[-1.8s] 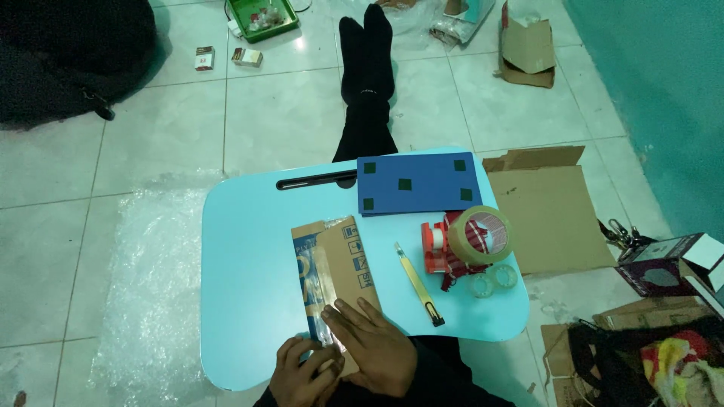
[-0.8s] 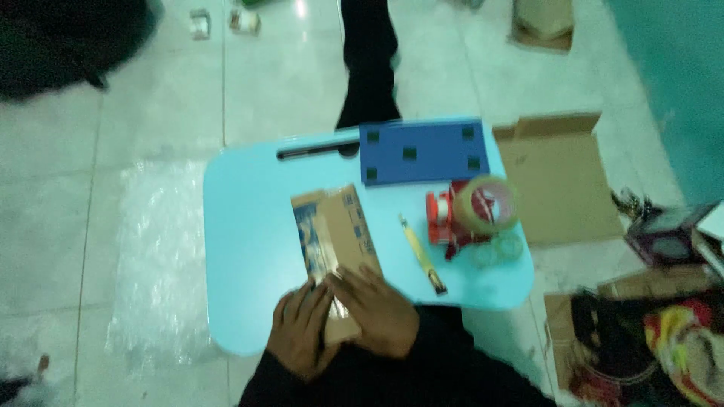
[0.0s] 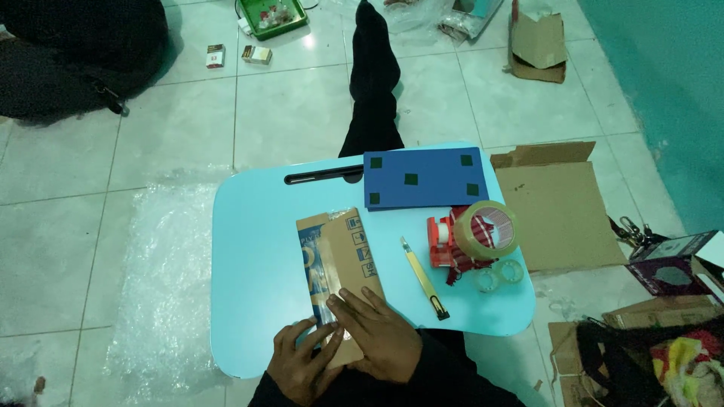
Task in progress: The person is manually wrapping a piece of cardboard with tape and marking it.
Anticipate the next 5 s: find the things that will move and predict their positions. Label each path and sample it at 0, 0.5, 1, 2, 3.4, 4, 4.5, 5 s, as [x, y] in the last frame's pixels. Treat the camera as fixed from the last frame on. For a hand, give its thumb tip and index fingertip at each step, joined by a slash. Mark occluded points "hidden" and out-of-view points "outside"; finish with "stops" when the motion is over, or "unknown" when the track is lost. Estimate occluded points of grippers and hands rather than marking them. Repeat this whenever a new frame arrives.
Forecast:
taped brown cardboard package with blue print: [342, 285] [337, 277] [336, 283] [338, 287] [330, 276] [329, 276] [332, 281] [328, 290]
left hand: [340, 365]/[337, 330] [338, 355]/[325, 319] [340, 363]/[331, 318] [322, 317]/[307, 273] [308, 284]/[300, 243] [311, 292]/[305, 264] [304, 283]/[300, 253] [311, 313]/[298, 276]
right hand: [341, 370]/[333, 304] [342, 364]/[330, 299] [339, 368]/[330, 304] [344, 376]/[329, 307] [336, 366]/[319, 315] [336, 367]/[328, 326] [336, 370]/[327, 326] [404, 322]/[402, 292]

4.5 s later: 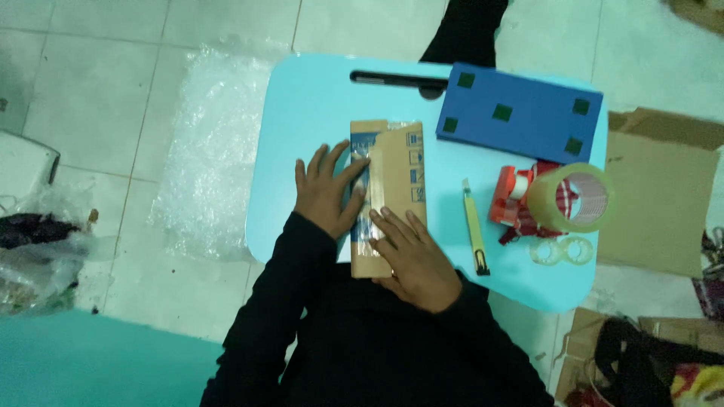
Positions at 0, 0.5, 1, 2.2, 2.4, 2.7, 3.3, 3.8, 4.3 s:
taped brown cardboard package with blue print: [388, 198] [383, 206] [369, 209] [381, 206] [391, 209] [378, 196] [391, 207] stops
yellow utility knife: [475, 228] [475, 228] [471, 236] [506, 252] [498, 239] [461, 211] [449, 175] [453, 173] [452, 201]
left hand: [358, 192]/[360, 159] [360, 224]/[354, 183] [358, 233]/[335, 187] [387, 239]/[372, 174] [380, 251]/[366, 184] [393, 226]/[339, 171] [373, 232]/[350, 181] [371, 233]/[350, 189] [370, 227]/[347, 184]
right hand: [372, 283]/[372, 240] [456, 261]/[463, 231] [456, 244]/[474, 219] [500, 252]/[505, 238] [492, 235]/[502, 220] [451, 212]/[466, 195] [434, 172]/[443, 158] [434, 165]/[449, 159] [434, 192]/[448, 184]

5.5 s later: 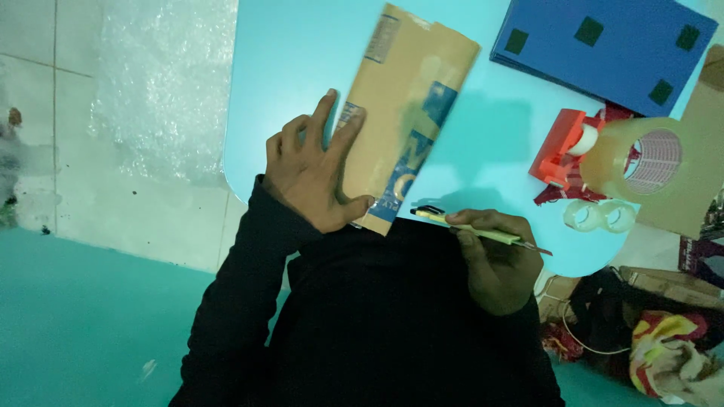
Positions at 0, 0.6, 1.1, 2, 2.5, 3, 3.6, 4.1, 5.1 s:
taped brown cardboard package with blue print: [398, 120] [372, 116] [365, 120] [374, 116] [374, 112] [379, 114] [378, 112] [384, 114] [384, 110]
yellow utility knife: [481, 232] [477, 220] [461, 206] [464, 194] [462, 195] [462, 198] [463, 195] [462, 190] [464, 174]
left hand: [376, 203]/[363, 118] [371, 183]/[327, 104] [380, 177]/[326, 110] [403, 117]/[391, 51] [405, 101]/[390, 34] [376, 117]/[377, 42] [391, 153]/[401, 99] [396, 137]/[400, 84] [414, 140]/[403, 70]
right hand: [463, 230]/[479, 220] [464, 216]/[473, 205] [453, 203]/[460, 190] [452, 180]/[453, 158] [449, 182]/[450, 157] [452, 177]/[448, 155] [451, 171]/[450, 156] [450, 167]/[448, 154] [457, 156]/[459, 145]

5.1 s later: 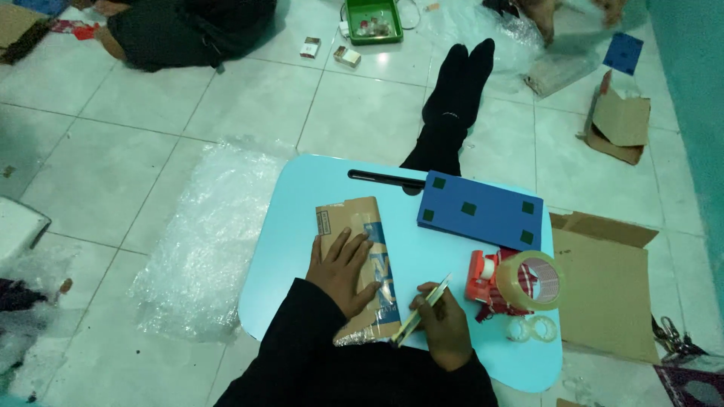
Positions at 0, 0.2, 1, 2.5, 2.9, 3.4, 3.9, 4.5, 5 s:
taped brown cardboard package with blue print: [356, 269] [357, 268] [356, 273] [351, 272] [355, 275] [356, 276] [333, 273] [369, 292] [384, 295]
yellow utility knife: [421, 311] [421, 313] [414, 309] [413, 270] stops
left hand: [378, 286]/[367, 244] [377, 284]/[365, 243] [383, 314]/[365, 246] [333, 263]/[320, 227] [363, 235]/[349, 197] [355, 226]/[349, 210] [304, 231]/[296, 217] [321, 278]/[298, 251] [322, 274]/[320, 251]
right hand: [418, 301]/[418, 294] [414, 295]/[414, 286] [409, 294]/[427, 266] [353, 293]/[361, 269] [363, 292]/[366, 271] [364, 291]/[363, 270] [425, 300]/[425, 273] [411, 285]/[426, 272] [448, 287]/[449, 273]

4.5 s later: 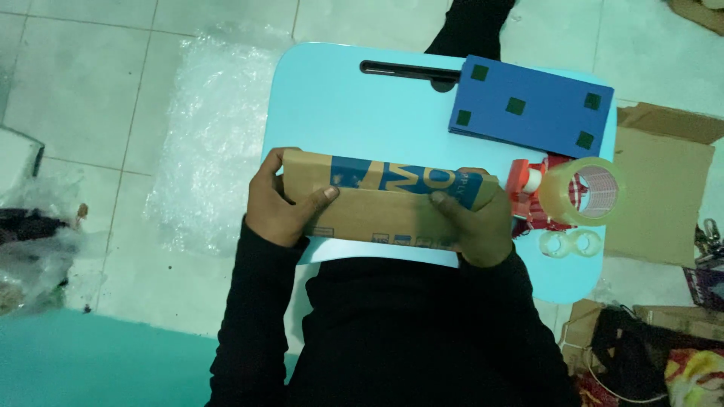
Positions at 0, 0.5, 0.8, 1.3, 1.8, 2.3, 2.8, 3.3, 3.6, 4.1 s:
taped brown cardboard package with blue print: [390, 201] [407, 205] [417, 229] [402, 184] [387, 212] [387, 226] [391, 231] [399, 231] stops
yellow utility knife: [442, 180] [442, 180] [442, 180] [442, 180] [442, 180] [442, 180] [445, 188] [433, 183] [432, 170] [425, 140]
left hand: [335, 189]/[306, 159] [336, 186]/[331, 158] [356, 210]/[340, 150] [365, 206]/[365, 192] [377, 221]/[373, 200] [376, 219]/[374, 204] [380, 212]/[339, 175] [370, 145]/[375, 142] [381, 134]/[377, 147] [371, 163]/[369, 136]
right hand: [438, 193]/[455, 176] [481, 195]/[481, 177] [480, 200]/[476, 182] [449, 200]/[453, 172] [394, 227]/[425, 172] [448, 221]/[463, 189] [452, 211]/[465, 198] [448, 194]/[453, 184] [446, 173]/[446, 169] [443, 132]/[444, 156]

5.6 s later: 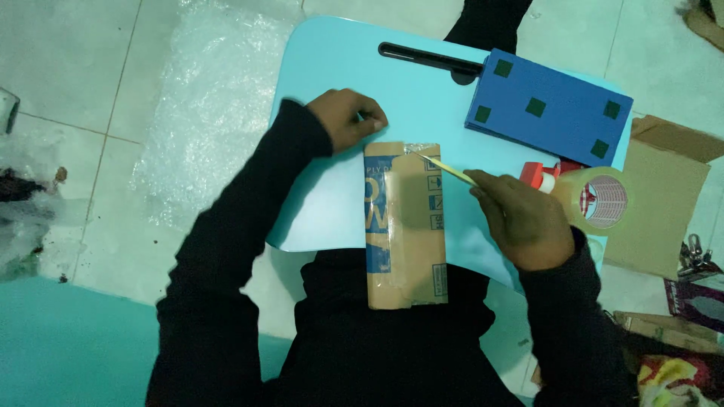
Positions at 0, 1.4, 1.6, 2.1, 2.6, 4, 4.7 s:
taped brown cardboard package with blue print: [405, 224] [402, 228] [402, 225] [402, 224] [402, 224] [404, 196] [405, 197]
yellow utility knife: [462, 176] [431, 148] [429, 146] [428, 145] [436, 145] [485, 192] [470, 201]
left hand: [380, 123]/[379, 122] [390, 145]/[382, 143] [390, 142]/[383, 141] [392, 143]/[382, 141] [390, 138]/[382, 140] [367, 122]/[352, 126] [355, 121]/[344, 121]
right hand: [475, 193]/[470, 172] [450, 163]/[440, 147] [453, 166]/[440, 146] [451, 159]/[437, 142] [451, 159]/[442, 141] [469, 198]/[479, 169] [459, 191]/[467, 177]

